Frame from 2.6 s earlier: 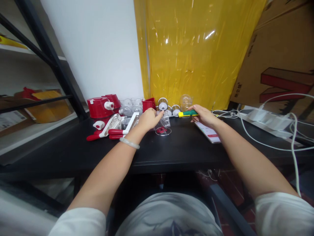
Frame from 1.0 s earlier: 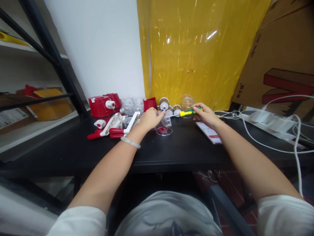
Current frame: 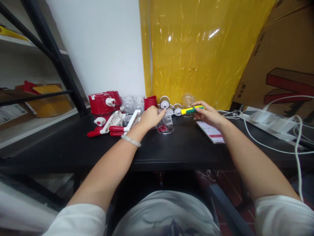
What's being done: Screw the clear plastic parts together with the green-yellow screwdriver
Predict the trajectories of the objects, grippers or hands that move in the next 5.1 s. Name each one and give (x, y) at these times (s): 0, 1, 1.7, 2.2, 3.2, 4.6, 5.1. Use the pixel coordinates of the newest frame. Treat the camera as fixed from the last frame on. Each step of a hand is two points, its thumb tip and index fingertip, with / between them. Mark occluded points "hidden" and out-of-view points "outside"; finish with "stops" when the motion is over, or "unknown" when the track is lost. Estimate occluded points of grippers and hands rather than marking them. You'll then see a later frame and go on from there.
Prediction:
green-yellow screwdriver: (185, 111) (186, 114) (180, 116) (176, 117) (174, 117) (166, 122) (167, 122)
clear plastic grinder housing: (165, 121) (165, 121) (168, 89) (173, 85) (164, 87) stops
left hand: (166, 109)/(160, 117) (166, 110)/(161, 118) (173, 96)/(170, 94) (175, 97)/(172, 94) (172, 98)/(149, 86) (168, 102)/(153, 88) (168, 102)/(152, 87)
right hand: (194, 109)/(193, 106) (193, 107)/(192, 110) (180, 125)/(181, 121) (173, 126)/(176, 122) (170, 126)/(174, 123) (161, 131)/(164, 121) (163, 133)/(164, 117)

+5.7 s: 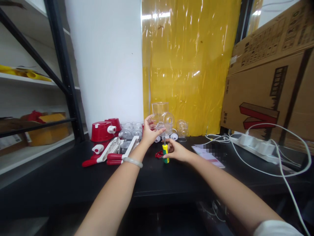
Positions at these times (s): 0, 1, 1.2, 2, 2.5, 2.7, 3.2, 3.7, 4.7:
right hand: (162, 159)/(162, 143) (162, 158)/(163, 144) (164, 157)/(162, 142) (163, 156)/(163, 143) (165, 159)/(162, 143) (163, 159)/(162, 144) (166, 162)/(162, 150) (166, 162)/(168, 153) (163, 159)/(162, 146)

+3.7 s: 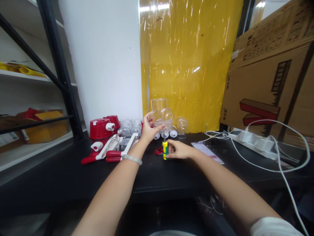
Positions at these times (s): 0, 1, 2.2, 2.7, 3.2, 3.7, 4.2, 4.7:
right hand: (165, 159)/(167, 150) (162, 156)/(161, 143) (162, 158)/(160, 145) stops

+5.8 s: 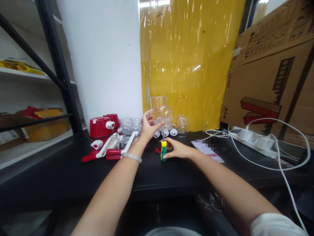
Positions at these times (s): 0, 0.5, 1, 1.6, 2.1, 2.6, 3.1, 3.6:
clear plastic grinder housing: (160, 113) (160, 113) (160, 113) (160, 113) (143, 106) (157, 120) (156, 134) (157, 135)
left hand: (163, 123)/(150, 112) (163, 123)/(150, 112) (163, 123)/(150, 112) (163, 123)/(150, 112) (147, 111)/(139, 112) (154, 118)/(162, 115) (159, 134)/(160, 130) (159, 135)/(162, 127)
right hand: (163, 159)/(160, 144) (162, 155)/(161, 142) (161, 156)/(159, 143) (161, 155)/(159, 150) stops

